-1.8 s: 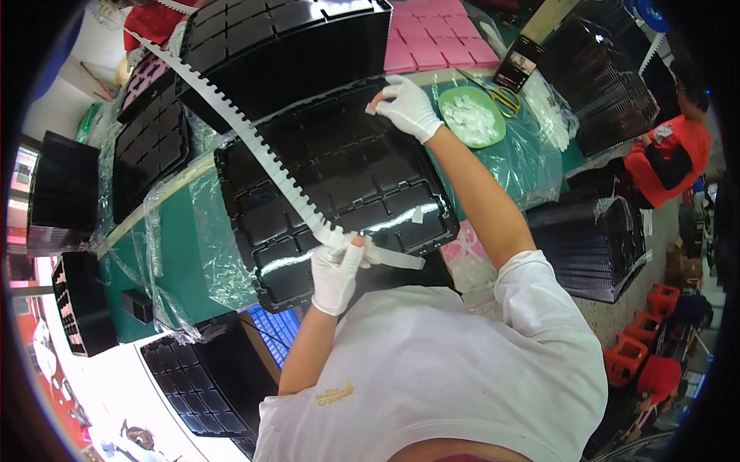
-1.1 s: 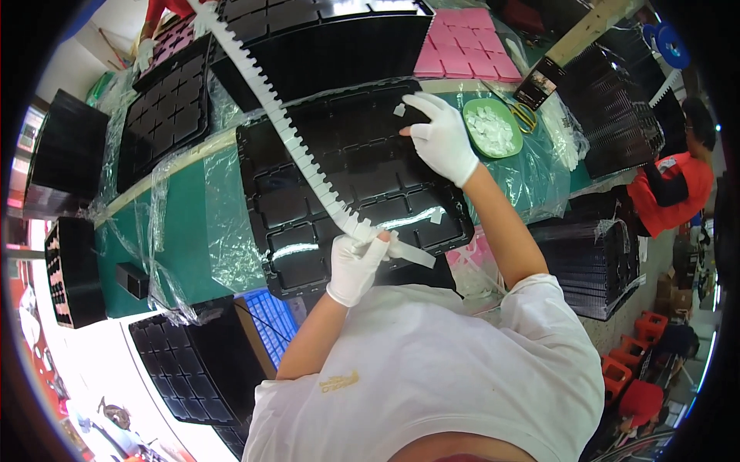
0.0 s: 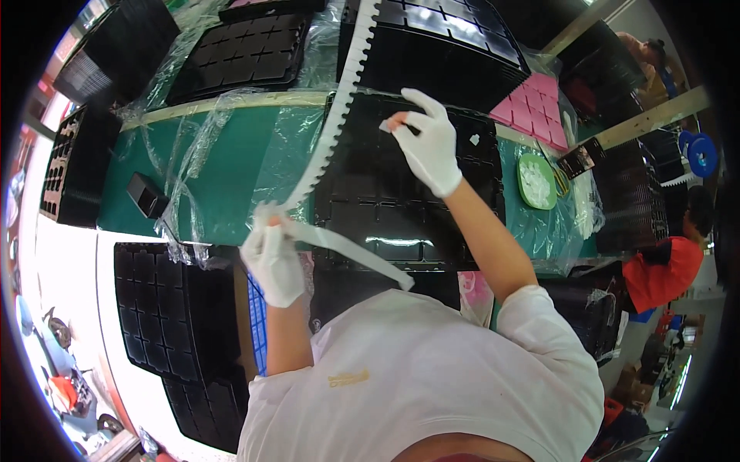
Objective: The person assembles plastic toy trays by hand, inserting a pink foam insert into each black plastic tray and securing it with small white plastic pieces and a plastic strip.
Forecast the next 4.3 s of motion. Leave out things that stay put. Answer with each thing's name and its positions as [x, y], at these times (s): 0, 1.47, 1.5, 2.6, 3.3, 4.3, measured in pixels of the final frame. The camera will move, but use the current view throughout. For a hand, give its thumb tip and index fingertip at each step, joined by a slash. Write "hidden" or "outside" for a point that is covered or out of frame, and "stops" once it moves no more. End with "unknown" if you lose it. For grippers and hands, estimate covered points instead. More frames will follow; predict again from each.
white notched adhesive tab strip: [336, 121] [314, 123] [314, 123] [289, 135] [307, 169] [319, 150]
small white adhesive tab: [385, 126] [357, 121] stops
small white adhesive tab: hidden [345, 208] [346, 209] [350, 232] hidden hidden
left hand: [275, 221]/[279, 211] [336, 216]/[346, 210] [335, 218]/[346, 211] [268, 178]/[278, 176] [354, 240]/[360, 229] [343, 229]/[349, 224]
right hand: [398, 128]/[394, 124] [354, 226]/[350, 213] [355, 229]/[349, 215] [372, 234]/[366, 215] [446, 249]/[452, 245] [552, 212]/[552, 209]

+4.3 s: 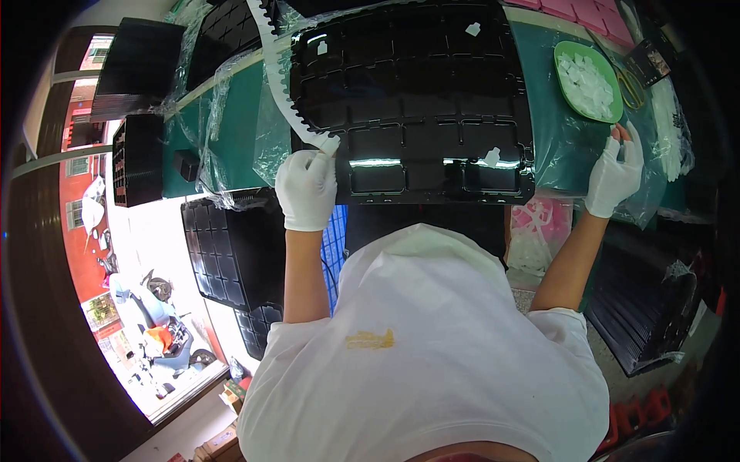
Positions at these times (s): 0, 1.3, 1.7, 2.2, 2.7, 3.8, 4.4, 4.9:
white notched adhesive tab strip: [279, 92] [286, 100] [268, 72] [266, 69] [274, 68] [271, 7] [282, 11] [285, 8]
left hand: [328, 159]/[329, 154] [346, 177]/[333, 172] [336, 177]/[333, 158] [340, 177]/[334, 158] [321, 155]/[321, 146] [283, 28]/[280, 28] [294, 28]/[293, 30] [294, 27]/[294, 29]
right hand: [616, 130]/[618, 126] [618, 144]/[617, 141] [606, 142]/[607, 143] [603, 142]/[605, 142] [605, 141]/[607, 141] [361, 100]/[354, 69] [333, 73]/[340, 67] [343, 51]/[341, 49]

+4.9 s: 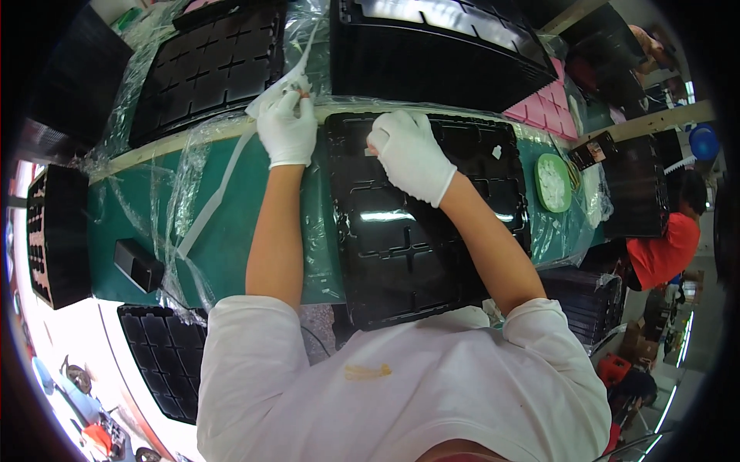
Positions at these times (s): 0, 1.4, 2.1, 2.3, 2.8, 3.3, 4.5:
white notched adhesive tab strip: [301, 67] [304, 72] [310, 70] [313, 67] [310, 6] outside outside
small white adhesive tab: [370, 150] [369, 151] [368, 171] hidden hidden hidden hidden
right hand: [381, 150]/[381, 147] [382, 169]/[379, 167] [376, 176]/[376, 174] [477, 161]/[479, 159] [494, 166]/[493, 161] [493, 153]/[494, 146] [542, 167]/[544, 169]

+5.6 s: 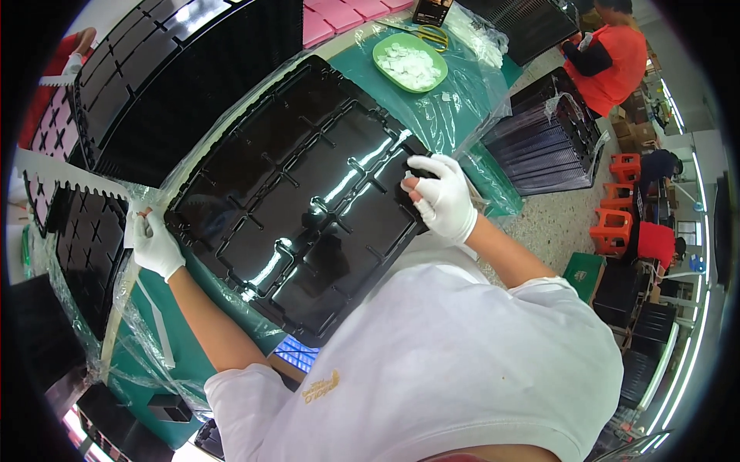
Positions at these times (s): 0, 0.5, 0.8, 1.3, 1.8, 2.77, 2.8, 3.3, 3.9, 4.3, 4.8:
white notched adhesive tab strip: [75, 176] [55, 173] [40, 187] stops
black plastic tray: [298, 194] [298, 194] [298, 194] [298, 194] [298, 194] [294, 178] [293, 177] [312, 180] stops
pink foam insert sheet: [347, 14] [347, 14] [347, 14] [347, 14] [347, 14] [347, 14] [347, 14] [347, 14] [347, 14] outside outside
small white adhesive tab: [408, 181] [404, 178] [400, 176] [434, 89] hidden hidden hidden hidden hidden hidden hidden
left hand: [147, 208]/[141, 210] [141, 216]/[138, 213] [112, 222]/[116, 209] [198, 311]/[173, 299] [311, 333]/[250, 313] [299, 303]/[249, 312] [299, 303]/[250, 312] [256, 364]/[220, 332] [211, 298]/[203, 289] [201, 305]/[200, 294] [274, 254]/[273, 236]
right hand: [413, 196]/[410, 185] [411, 171]/[412, 163] [408, 175]/[409, 164] [443, 87]/[441, 87] [434, 108]/[431, 101] [414, 186]/[414, 146] [414, 185]/[415, 147] [442, 160]/[431, 138] [319, 39]/[311, 38] [319, 6]/[315, 11] outside

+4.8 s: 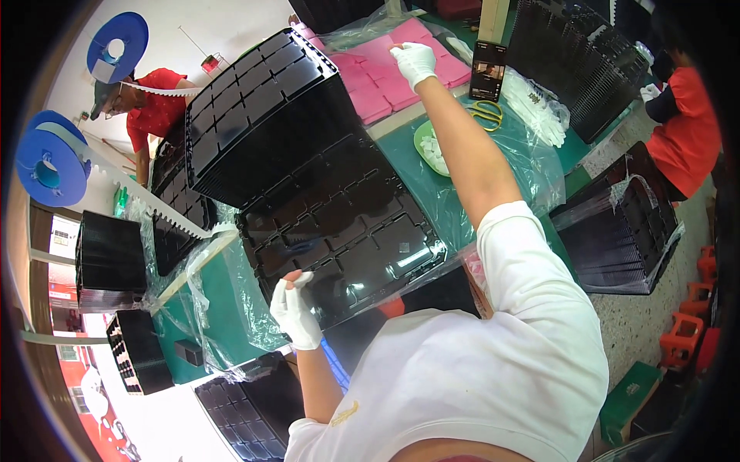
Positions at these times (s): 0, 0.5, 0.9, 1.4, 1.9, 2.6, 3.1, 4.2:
pink foam insert sheet: [393, 69] [413, 179] [387, 216] [346, 243] [318, 248] [303, 249] [298, 249] [327, 238]
left hand: [288, 283]/[296, 272] [308, 214]/[325, 201] [324, 245]/[320, 240] [303, 257]/[298, 254] [257, 270]/[256, 264] [267, 267]/[269, 269] [267, 261]/[265, 264] [277, 286]/[272, 287]
right hand: [389, 47]/[391, 48] [384, 287]/[382, 283] [493, 232]/[494, 217] [412, 191]/[419, 192] [386, 207]/[393, 204] [390, 198]/[399, 192] [388, 189]/[397, 182] [398, 203]/[404, 198]

